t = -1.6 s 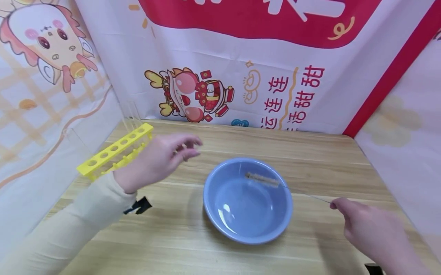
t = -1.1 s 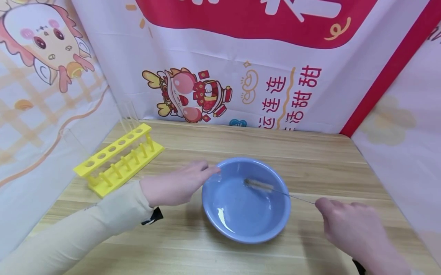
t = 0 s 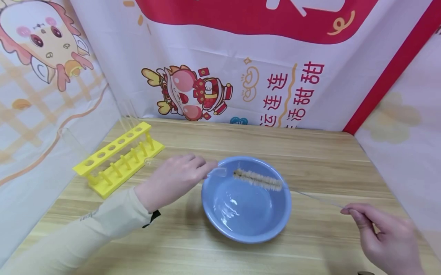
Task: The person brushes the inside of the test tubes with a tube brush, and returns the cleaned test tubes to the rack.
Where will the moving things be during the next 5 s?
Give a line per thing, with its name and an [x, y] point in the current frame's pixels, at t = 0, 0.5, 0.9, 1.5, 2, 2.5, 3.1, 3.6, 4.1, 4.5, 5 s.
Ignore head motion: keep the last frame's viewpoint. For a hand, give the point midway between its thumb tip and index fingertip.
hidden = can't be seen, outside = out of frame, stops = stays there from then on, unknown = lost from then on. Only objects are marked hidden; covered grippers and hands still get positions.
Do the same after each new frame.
wire-handled test tube brush: [291, 190] [283, 193] [274, 195] [268, 195] [260, 193] [256, 193] [248, 191] [241, 190] [240, 194] [238, 193] [240, 188]
clear glass test tube: [186, 167] [188, 171] [194, 174] [200, 175] [205, 176] [208, 176] [218, 181] [228, 184] [233, 190] [229, 188] [230, 183]
left hand: [208, 172] [209, 176] [216, 181] [222, 181] [227, 181] [229, 184] [241, 187] [255, 194] [259, 195] [247, 194] [231, 189]
right hand: [345, 211] [334, 213] [323, 214] [314, 213] [309, 213] [303, 211] [295, 209] [285, 209] [291, 204] [296, 201] [290, 202]

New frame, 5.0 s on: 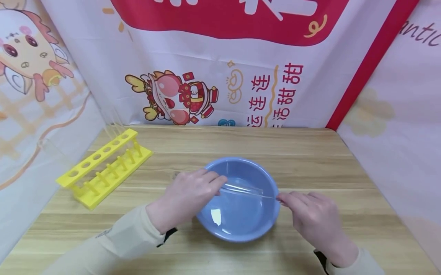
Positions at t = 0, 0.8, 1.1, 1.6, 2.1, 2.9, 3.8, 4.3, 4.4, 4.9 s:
wire-handled test tube brush: [227, 188] [236, 185] [240, 188] [243, 191] [243, 188] [243, 190] [218, 196] [214, 194] stops
clear glass test tube: [218, 184] [204, 178] [199, 177] [192, 177] [190, 177] [186, 182] [195, 189] [206, 191] stops
left hand: [220, 189] [206, 179] [201, 179] [195, 178] [192, 177] [191, 183] [200, 190] [209, 190] [209, 190] [209, 194]
right hand: [276, 198] [284, 199] [288, 205] [291, 210] [288, 202] [297, 200] [270, 210] [264, 210] [267, 207] [265, 200]

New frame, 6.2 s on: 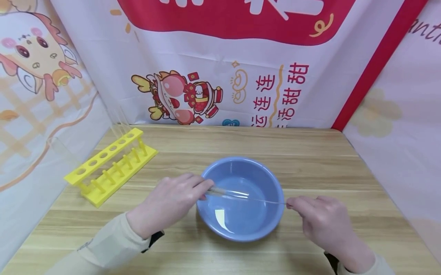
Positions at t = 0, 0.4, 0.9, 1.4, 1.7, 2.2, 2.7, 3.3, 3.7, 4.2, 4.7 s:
wire-handled test tube brush: [236, 196] [242, 195] [249, 196] [253, 197] [253, 197] [251, 195] [254, 199] [250, 197] [242, 200] [230, 203] [218, 203]
clear glass test tube: [204, 189] [200, 186] [195, 186] [192, 185] [192, 185] [190, 185] [192, 188] [193, 187] [196, 189] [203, 193] [210, 199]
left hand: [206, 192] [202, 190] [199, 188] [196, 187] [195, 188] [195, 189] [196, 191] [196, 189] [199, 190] [205, 193] [213, 196]
right hand: [289, 203] [294, 205] [300, 209] [303, 209] [303, 209] [310, 202] [314, 206] [308, 212] [295, 217] [279, 224] [265, 223]

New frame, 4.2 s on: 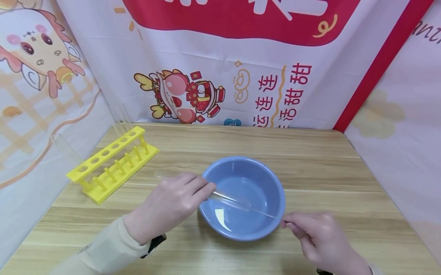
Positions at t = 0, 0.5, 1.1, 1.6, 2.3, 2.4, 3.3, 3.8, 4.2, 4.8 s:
wire-handled test tube brush: [232, 202] [220, 202] [218, 200] [226, 202] [235, 199] [236, 199] [250, 198] [254, 198] [256, 198] [260, 198]
clear glass test tube: [205, 192] [212, 198] [211, 199] [210, 198] [204, 192] [202, 192] [195, 186] [193, 183] stops
left hand: [207, 192] [215, 195] [215, 201] [211, 199] [205, 194] [204, 193] [198, 188] [197, 186] [196, 185] [195, 183]
right hand: [281, 224] [267, 222] [270, 206] [278, 207] [287, 208] [291, 209] [299, 213] [304, 214] [305, 214] [309, 214]

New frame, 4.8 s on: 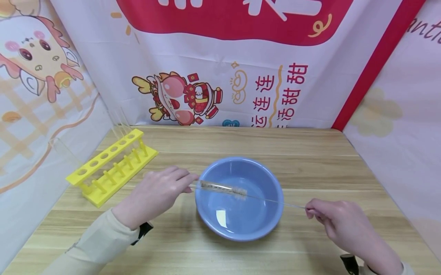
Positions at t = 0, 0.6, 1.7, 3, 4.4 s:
wire-handled test tube brush: [256, 197] [262, 197] [295, 193] [289, 193] [285, 195]
clear glass test tube: [187, 183] [182, 181] [185, 176] [73, 117] [87, 145]
left hand: [192, 183] [187, 181] [188, 177] [94, 123] [96, 138]
right hand: [306, 213] [310, 213] [339, 215] [335, 214] [330, 214]

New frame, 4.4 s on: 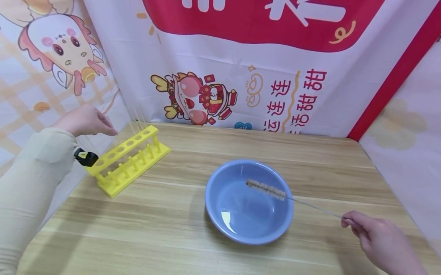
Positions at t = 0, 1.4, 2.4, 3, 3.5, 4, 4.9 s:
wire-handled test tube brush: [296, 201] [297, 197] [268, 219] [281, 214] [292, 200] [288, 202] [267, 198]
clear glass test tube: [108, 138] [118, 138] stops
clear glass test tube: [135, 131] [138, 126] [158, 116] [190, 173] [193, 172] [195, 174] [200, 176]
left hand: [115, 132] [136, 115] [164, 108] [199, 179] [204, 179] [210, 182] [212, 183]
right hand: [343, 225] [341, 221] [303, 219] [320, 218] [342, 214] [338, 216] [313, 214]

